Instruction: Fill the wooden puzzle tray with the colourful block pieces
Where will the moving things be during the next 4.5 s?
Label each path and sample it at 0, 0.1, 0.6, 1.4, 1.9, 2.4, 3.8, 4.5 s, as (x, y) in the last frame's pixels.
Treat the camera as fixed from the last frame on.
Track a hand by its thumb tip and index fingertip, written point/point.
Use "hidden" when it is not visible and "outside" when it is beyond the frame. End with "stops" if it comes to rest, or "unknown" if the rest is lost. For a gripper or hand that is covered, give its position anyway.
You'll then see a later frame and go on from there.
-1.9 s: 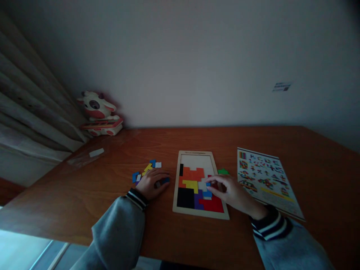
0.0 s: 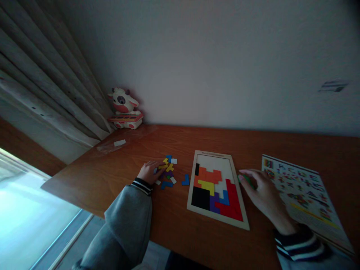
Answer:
yellow block piece: (162, 167) (163, 167) (165, 163) (214, 179) (229, 167) (230, 166) (233, 165) (229, 167)
purple block piece: (164, 178) (164, 178) (164, 178) (164, 178) (164, 178) (160, 175) (216, 189) (218, 193)
left hand: (165, 169)/(165, 164) (165, 168)/(166, 164) (172, 165)/(169, 161) (215, 185)/(213, 176) (168, 178)/(172, 170) (164, 177)/(167, 170) (225, 188)/(223, 186) (212, 194)/(222, 193)
right hand: (242, 176)/(241, 172) (243, 176)/(241, 173) (238, 174)/(236, 170) (220, 180)/(217, 177) (234, 169)/(230, 165) stops

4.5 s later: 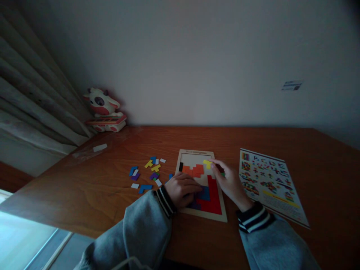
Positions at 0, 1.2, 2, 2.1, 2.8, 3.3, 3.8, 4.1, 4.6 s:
yellow block piece: (208, 164) (206, 166) (206, 168) (206, 168) (208, 165) (208, 161) (206, 163) (214, 161) (213, 161)
small purple block piece: (136, 176) (136, 176) (134, 179) (137, 181) (144, 174) (191, 172) (201, 175) (199, 179) (201, 183)
left hand: (194, 192)/(203, 190) (187, 183)/(196, 181) (138, 183)/(141, 178) (142, 183)/(146, 179) (147, 178)/(148, 172) (193, 170)/(191, 170) (199, 177)/(198, 176) (197, 179)/(197, 178) (202, 185)/(199, 182)
right hand: (212, 165)/(209, 161) (209, 168)/(208, 166) (210, 170)/(209, 167) (210, 170)/(209, 167) (213, 166)/(212, 165) (210, 168)/(207, 167) (207, 169)/(205, 168) (214, 164)/(215, 158) (212, 164)/(212, 160)

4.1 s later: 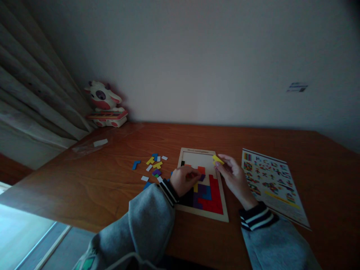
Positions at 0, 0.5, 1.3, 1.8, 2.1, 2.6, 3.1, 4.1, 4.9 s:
yellow block piece: (218, 160) (216, 160) (217, 160) (218, 161) (220, 159) (227, 166) hidden hidden hidden
red block piece: (213, 180) (213, 180) (213, 180) (213, 180) (213, 180) (213, 180) (212, 179) (225, 165) (221, 167)
left hand: (199, 178)/(200, 177) (204, 183)/(201, 181) (202, 187)/(204, 181) (201, 187)/(203, 181) (202, 188)/(203, 183) (202, 188)/(203, 183) (200, 187)/(202, 183) (200, 187)/(202, 184) (179, 165)/(182, 162)
right hand: (217, 163)/(218, 157) (215, 163)/(215, 159) (216, 163)/(215, 159) (217, 162)/(216, 158) (222, 160)/(223, 154) (230, 162)/(231, 164) (210, 181)/(209, 175) (227, 161)/(228, 159) (216, 170)/(220, 165)

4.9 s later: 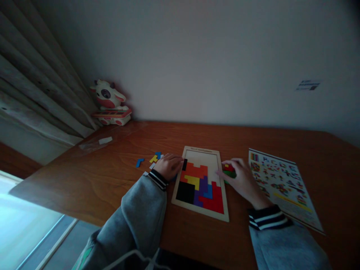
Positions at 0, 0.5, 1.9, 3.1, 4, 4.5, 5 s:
blue L-shaped block piece: hidden hidden (174, 177) (174, 177) (174, 177) (174, 176) (188, 175)
left hand: (182, 163)/(185, 161) (185, 169)/(189, 167) (176, 163)/(179, 160) (160, 167)/(163, 162) (168, 185)/(173, 172) (173, 181)/(176, 170) (186, 183)/(185, 169)
right hand: (220, 170)/(224, 164) (222, 167)/(223, 164) (228, 172)/(228, 169) (230, 168)/(229, 164) (230, 167)/(228, 164) (230, 167)/(228, 164) (199, 186)/(195, 171)

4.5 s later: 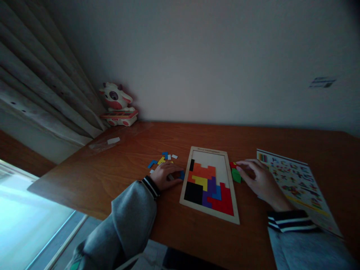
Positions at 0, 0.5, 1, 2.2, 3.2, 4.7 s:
blue L-shaped block piece: (182, 175) (197, 175) (230, 163) (229, 179) (236, 182) (236, 182)
yellow T-shaped block piece: (168, 163) (168, 163) (168, 163) (170, 158) (224, 180) (221, 195)
left hand: (181, 181)/(184, 170) (195, 183)/(193, 169) (174, 162)/(176, 160) (172, 158)/(169, 155) (213, 183)/(223, 178) (209, 187)/(218, 182)
right hand: (239, 168)/(237, 164) (208, 186)/(204, 172) (228, 169)/(228, 160) (226, 179)/(223, 175) (231, 171)/(226, 169) (234, 174)/(231, 165)

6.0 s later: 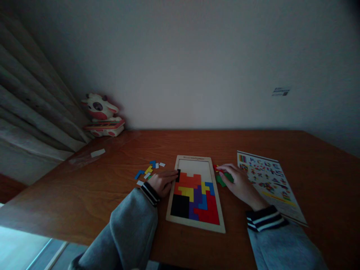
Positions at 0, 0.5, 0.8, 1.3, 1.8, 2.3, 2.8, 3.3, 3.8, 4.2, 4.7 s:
wooden puzzle tray: (195, 191) (192, 200) (191, 199) (194, 205) stops
green block piece: (220, 178) (221, 179) (221, 179) (221, 177) (209, 182) (207, 184) (194, 178) (187, 180) stops
green block piece: (222, 182) (224, 180) (224, 180) (225, 178) (213, 182) (210, 184) (201, 175) (194, 176) (193, 176) (203, 173) (204, 184)
left hand: (169, 182)/(179, 177) (168, 181)/(176, 177) (174, 175)/(180, 171) (178, 175)/(184, 172) (185, 181)/(190, 181) (184, 181)/(190, 181) (180, 174)/(185, 172) (180, 176)/(184, 174) (182, 177)/(186, 176) (179, 187)/(191, 184) (180, 188)/(191, 182)
right hand: (221, 173)/(217, 170) (220, 183)/(218, 176) (220, 182)/(220, 177) (219, 179)/(221, 176) (205, 185)/(204, 183) (203, 185)/(203, 184) (196, 176)/(195, 176) (189, 177)/(188, 178) (188, 177)/(189, 178) (198, 174)/(198, 174) (200, 185)/(201, 183)

